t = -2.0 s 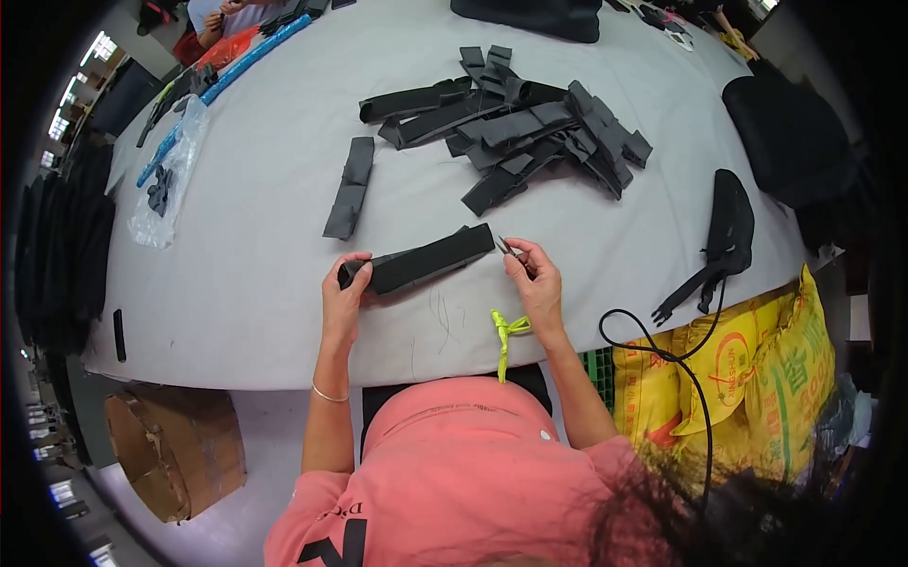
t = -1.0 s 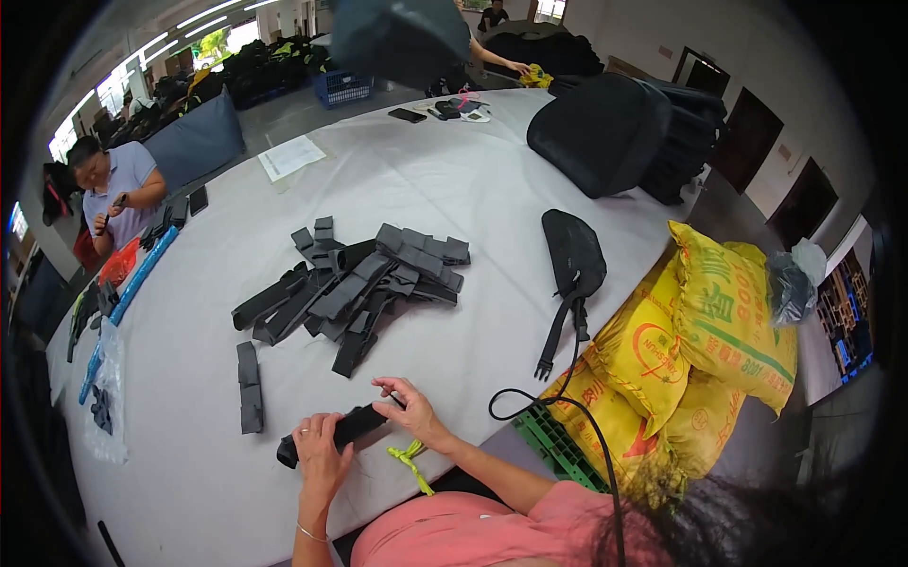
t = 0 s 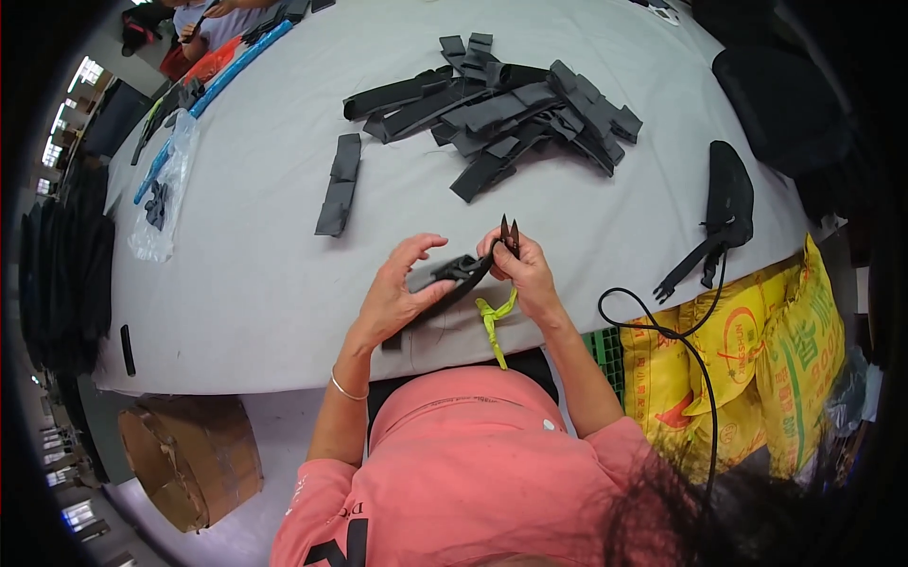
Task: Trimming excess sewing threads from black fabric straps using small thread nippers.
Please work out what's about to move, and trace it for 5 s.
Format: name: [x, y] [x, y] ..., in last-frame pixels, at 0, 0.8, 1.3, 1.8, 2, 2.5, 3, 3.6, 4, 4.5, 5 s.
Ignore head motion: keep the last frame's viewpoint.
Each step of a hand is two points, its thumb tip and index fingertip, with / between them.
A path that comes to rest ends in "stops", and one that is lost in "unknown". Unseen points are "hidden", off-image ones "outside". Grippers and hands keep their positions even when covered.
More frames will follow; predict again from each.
black fabric strap with sewn loops: [438, 292] [430, 314] [435, 319] [422, 304] [426, 299] [441, 307] [443, 317] stops
thread nippers with neon yellow cord: [511, 241] [488, 253] [489, 263] [457, 250] [459, 247] [477, 257] [489, 285] [478, 280] [469, 284] [489, 286] [483, 291]
left hand: [447, 284]/[443, 241] [433, 269]/[430, 265] [442, 282]/[437, 280] [416, 260]/[407, 267] [420, 264]/[410, 269] [449, 287]/[429, 288] [445, 296]/[429, 295] [446, 294]/[449, 287] [449, 297]/[452, 291] [448, 290]/[450, 291] [451, 288]/[455, 290]
right hand: [491, 242]/[484, 250] [471, 264]/[462, 258] [473, 269]/[461, 264] [435, 274]/[439, 255] [439, 276]/[435, 246] [457, 272]/[453, 248] [473, 288]/[465, 272] [459, 283]/[462, 286] [455, 286]/[462, 281] [485, 293]/[488, 274] [481, 294]/[480, 282]

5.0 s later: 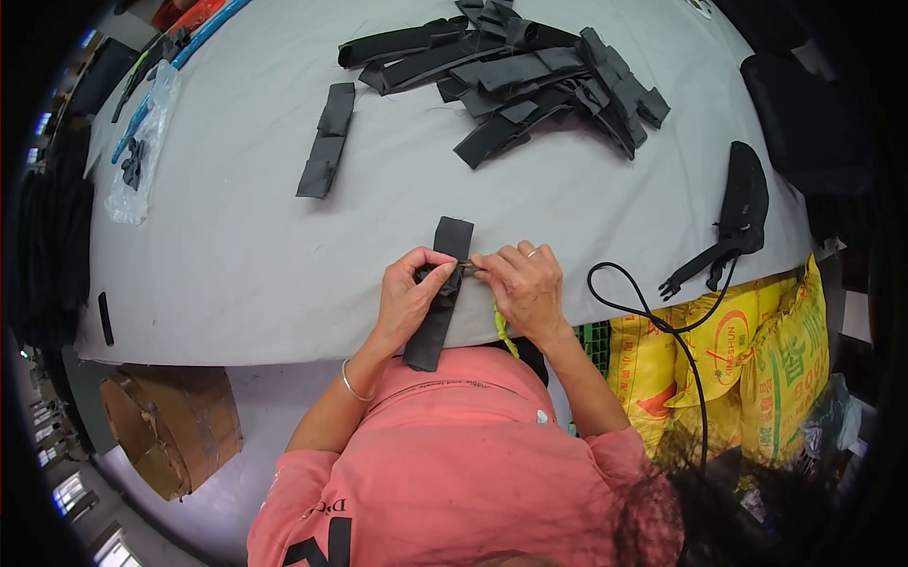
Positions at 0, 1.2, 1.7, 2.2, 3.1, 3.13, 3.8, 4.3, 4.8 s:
thread nippers with neon yellow cord: [482, 269] [481, 266] [482, 261] [485, 261] [468, 265] [468, 265] [469, 263] [442, 279] [456, 232]
left hand: [448, 264]/[451, 266] [450, 262]/[452, 264] [430, 260]/[435, 250] [429, 298]/[414, 249] [430, 278]/[442, 270] [429, 276]/[441, 272] [421, 271]/[435, 273] [413, 259]/[421, 236] [424, 258]/[417, 274]
right hand: [480, 272]/[480, 260] [481, 270]/[479, 258] [479, 265]/[481, 258] [478, 269]/[479, 252] [467, 273]/[466, 253] [467, 273]/[467, 253] [472, 269]/[470, 255] [440, 284]/[436, 252] [440, 227]/[439, 218]

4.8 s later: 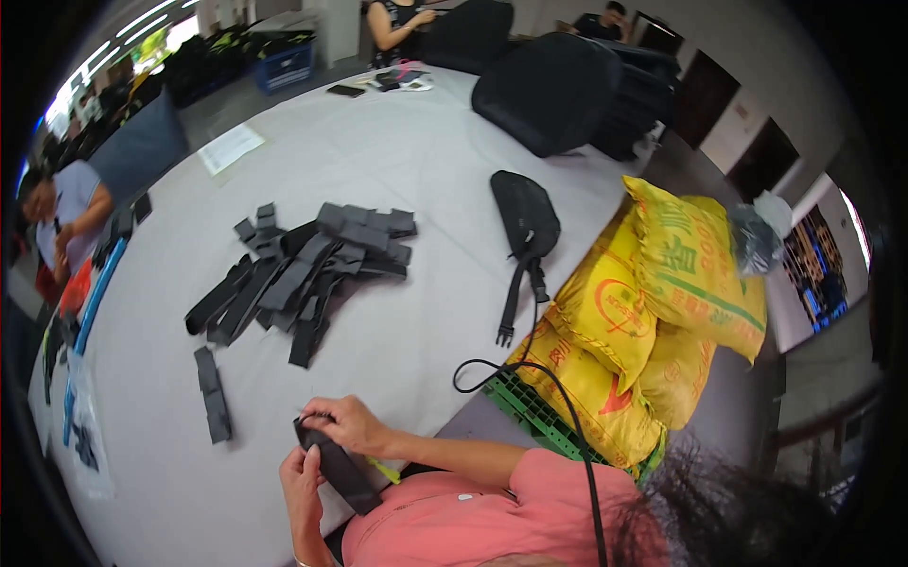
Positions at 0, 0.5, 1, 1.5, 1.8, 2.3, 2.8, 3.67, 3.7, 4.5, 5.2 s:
black fabric strap with sewn loops: [333, 462] [323, 463] [310, 457] [320, 449] [319, 454] [321, 453] [324, 455] [327, 453] [327, 452] [327, 437] [307, 452]
thread nippers with neon yellow cord: [321, 417] [312, 411] [315, 438] [340, 414] [337, 423] [336, 427] [341, 422] [334, 428] [334, 426] [346, 426] [351, 408]
left hand: [314, 445]/[319, 458] [296, 441]/[296, 468] [264, 446]/[283, 447] [275, 442]/[299, 444] [275, 444]/[298, 445] [277, 442]/[301, 444] [280, 443]/[304, 447] [287, 443]/[309, 451] [286, 443]/[308, 450] [275, 445]/[282, 431] [298, 449]/[284, 427]
right hand: [307, 420]/[304, 414] [300, 421]/[295, 415] [308, 451]/[295, 438] [327, 430]/[317, 420] [332, 431]/[322, 415] [338, 432]/[325, 425] [337, 429]/[329, 420] [330, 440]/[322, 428] [329, 438]/[322, 423] [333, 448]/[325, 409] [334, 430]/[329, 419]

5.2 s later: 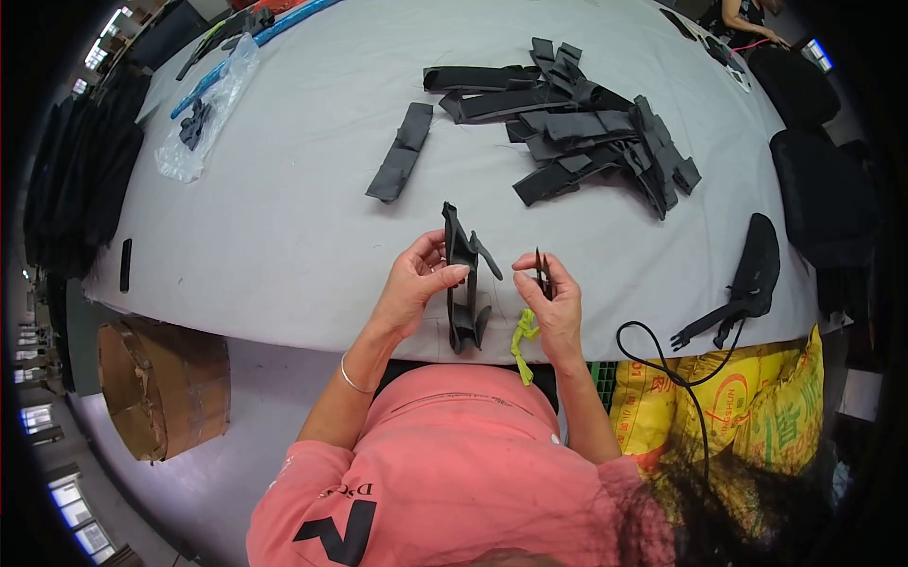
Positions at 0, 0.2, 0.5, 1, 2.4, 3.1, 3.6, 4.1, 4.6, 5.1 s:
black fabric strap with sewn loops: [463, 276] [471, 282] [472, 293] [470, 298] [462, 293] [454, 290] [444, 269] stops
thread nippers with neon yellow cord: [545, 276] [532, 259] [521, 255] [528, 253] [497, 275] [504, 323] [500, 317] [502, 314] [500, 308] [494, 308]
left hand: [462, 268]/[458, 235] [480, 276]/[463, 237] [485, 286]/[463, 247] [483, 280]/[476, 255] [469, 281]/[465, 254] [453, 282]/[454, 252] [446, 286]/[433, 234] [455, 298]/[431, 243] stops
right hand: [510, 280]/[514, 267] [495, 272]/[502, 239] [496, 260]/[498, 250] [509, 253]/[510, 251] [489, 286]/[502, 243] [486, 327]/[491, 322] [486, 323]/[490, 306] [495, 312]/[498, 309] stops

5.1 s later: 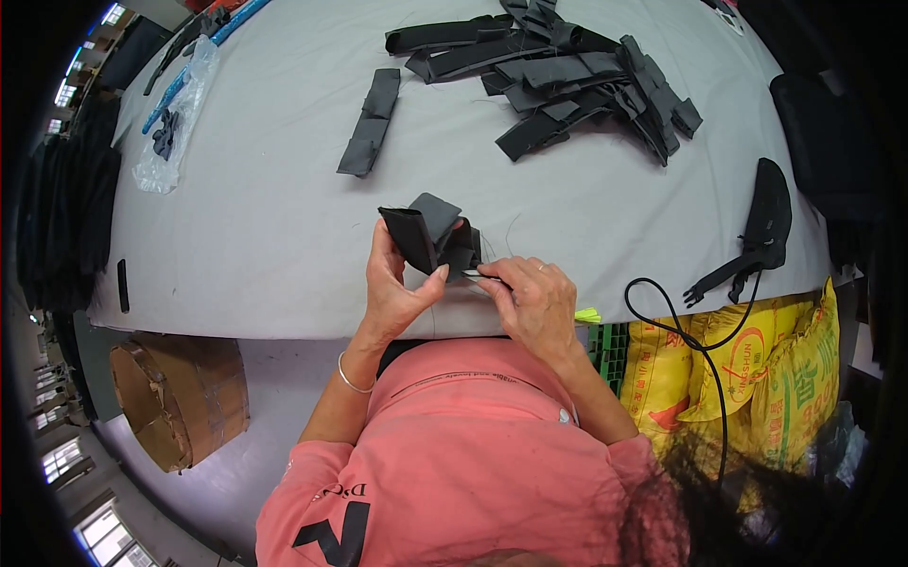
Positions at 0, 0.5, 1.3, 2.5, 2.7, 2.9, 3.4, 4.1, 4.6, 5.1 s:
black fabric strap with sewn loops: [436, 241] [425, 249] [424, 267] [433, 267] [446, 266] [455, 265] [460, 267] [459, 280] [455, 274] [416, 217]
thread nippers with neon yellow cord: [488, 276] [471, 276] [453, 282] [496, 252] [487, 250] [496, 247] [495, 245] [492, 241] [513, 221] [472, 251]
left hand: [446, 271]/[413, 220] [426, 277]/[396, 225] [435, 308]/[401, 261] [407, 268]/[408, 219] [426, 266]/[421, 216] [428, 264]/[425, 220] [428, 250]/[431, 217] [448, 242]/[448, 207] [449, 280]/[457, 245] [435, 232]/[418, 210]
right hand: [486, 282]/[491, 275] [471, 282]/[471, 263] [453, 287]/[454, 280] [469, 274]/[475, 224] [468, 274]/[468, 224] [478, 263]/[473, 222] [476, 257]/[469, 233] [473, 247]/[475, 225] [494, 233]/[497, 241] [456, 263]/[455, 272]

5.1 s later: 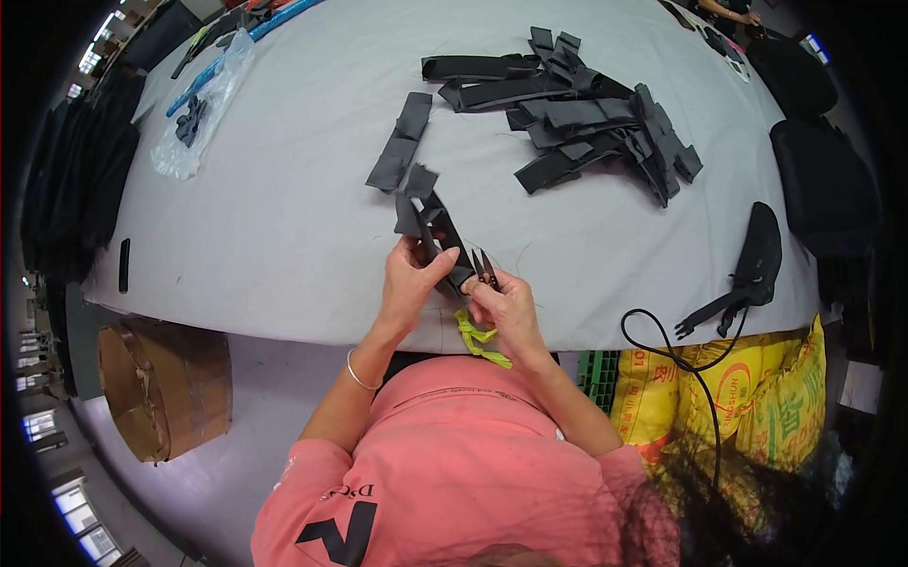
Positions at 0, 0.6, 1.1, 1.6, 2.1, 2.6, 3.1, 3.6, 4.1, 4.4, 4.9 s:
black fabric strap with sewn loops: [436, 235] [464, 260] [449, 253] [446, 259] [455, 259] [449, 263] [448, 264] [453, 269] [463, 258] [459, 256] [474, 253]
thread nippers with neon yellow cord: [485, 272] [533, 253] [498, 275] [508, 264] [521, 259] [514, 292] [492, 297] [489, 302] [503, 261] [503, 262] [515, 253]
left hand: [453, 252]/[436, 230] [471, 266]/[467, 246] [460, 264]/[448, 243] [461, 287]/[445, 250] [468, 287]/[454, 247] [463, 284]/[451, 249] [464, 288]/[446, 255] [465, 296]/[450, 257] [454, 303]/[464, 245] [448, 301]/[461, 247] [443, 257]/[436, 221]
right hand: [469, 282]/[467, 291] [513, 262]/[505, 260] [480, 283]/[480, 286] [490, 272]/[488, 279] [502, 266]/[501, 268] [493, 311]/[492, 288] [497, 302]/[495, 292] [500, 304]/[495, 296] [475, 284]/[490, 232] [482, 284]/[491, 228] [486, 263]/[490, 244]

